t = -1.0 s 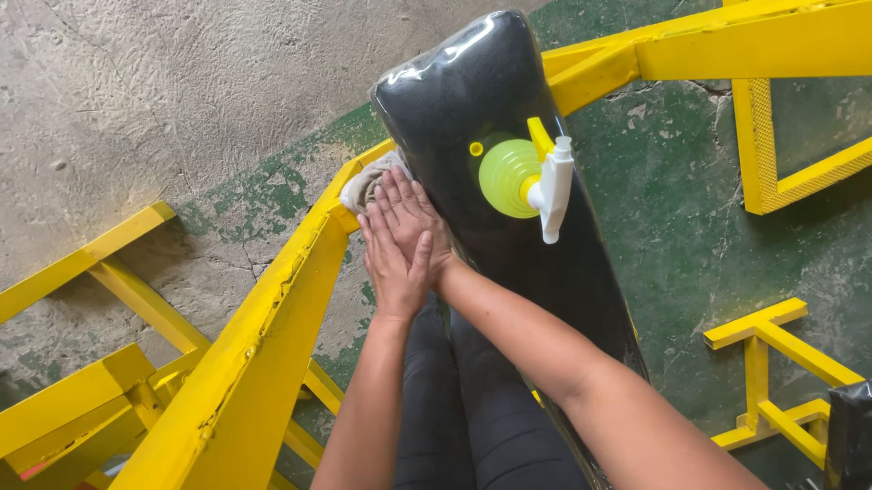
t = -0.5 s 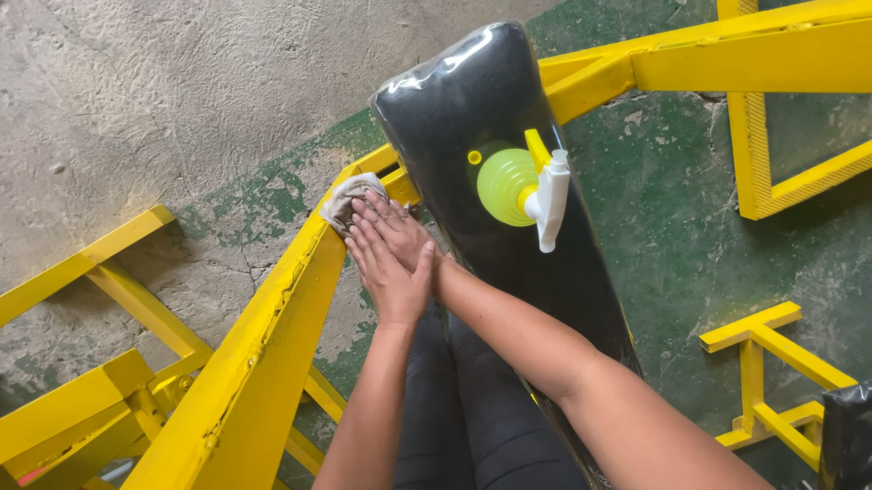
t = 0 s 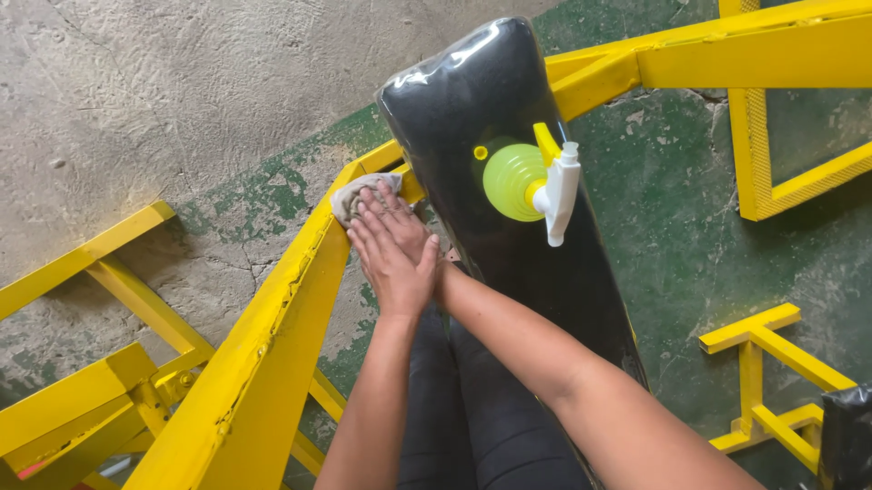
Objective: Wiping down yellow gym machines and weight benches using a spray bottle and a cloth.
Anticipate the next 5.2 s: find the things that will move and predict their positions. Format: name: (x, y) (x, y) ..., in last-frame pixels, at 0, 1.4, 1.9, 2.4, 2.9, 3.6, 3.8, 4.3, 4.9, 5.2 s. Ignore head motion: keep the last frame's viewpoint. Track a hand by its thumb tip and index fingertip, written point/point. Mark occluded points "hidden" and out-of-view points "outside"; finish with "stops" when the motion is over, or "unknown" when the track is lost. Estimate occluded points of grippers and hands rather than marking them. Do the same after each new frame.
yellow-green spray bottle with white nozzle: (527, 185) (527, 185) (527, 185) (527, 185) (527, 185) (517, 134) (510, 129) (526, 138) (521, 132) (505, 97)
dirty white cloth: (364, 200) (358, 188) (431, 193) (522, 220) (570, 196) (574, 231) (592, 290) (585, 187) (591, 196) (596, 292)
left hand: (436, 238)/(364, 210) (422, 218)/(359, 197) (480, 237)/(435, 202) (561, 277)/(510, 226) (565, 176)/(498, 124) (548, 158)/(489, 102) (533, 153)/(484, 101) (547, 161)/(508, 109) (543, 155)/(495, 99) (527, 123)/(468, 69)
right hand: (371, 238)/(360, 205) (392, 229)/(382, 192) (432, 232)/(424, 193) (521, 256)/(522, 226) (555, 219)/(576, 190) (558, 252)/(582, 228) (571, 301)/(594, 285) (562, 195)/(603, 181) (573, 211)/(602, 191) (578, 301)/(607, 289)

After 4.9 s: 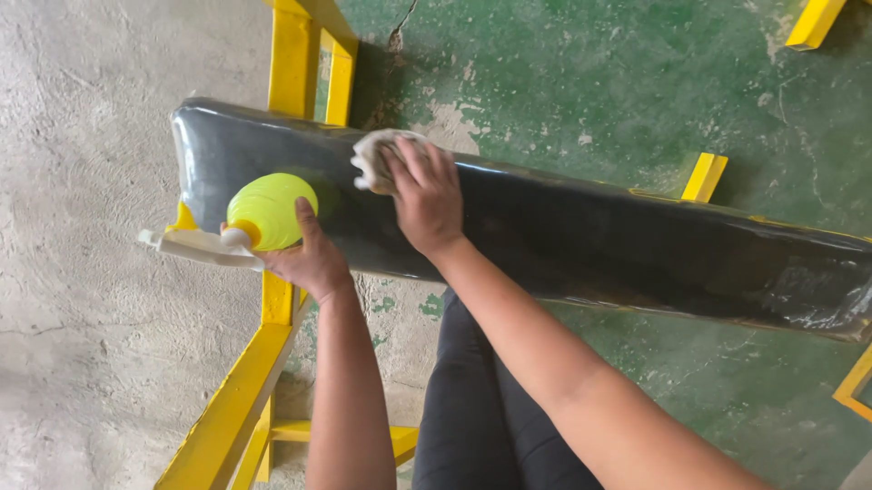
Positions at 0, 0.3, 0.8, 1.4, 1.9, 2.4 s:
yellow-green spray bottle with white nozzle: (259, 219) (240, 202) (234, 162) (215, 160) (233, 175) (251, 161)
dirty white cloth: (388, 161) (530, 191) (519, 199) (365, 171) (547, 224) (335, 194)
left hand: (301, 201)/(224, 224) (284, 185)/(212, 216) (284, 147)/(197, 179) (269, 145)/(198, 174) (285, 171)/(198, 169) (306, 164)/(207, 147)
right hand: (396, 184)/(388, 149) (526, 213)/(533, 178) (495, 225)/(514, 191) (377, 196)/(362, 173) (533, 245)/(535, 223) (336, 218)/(318, 204)

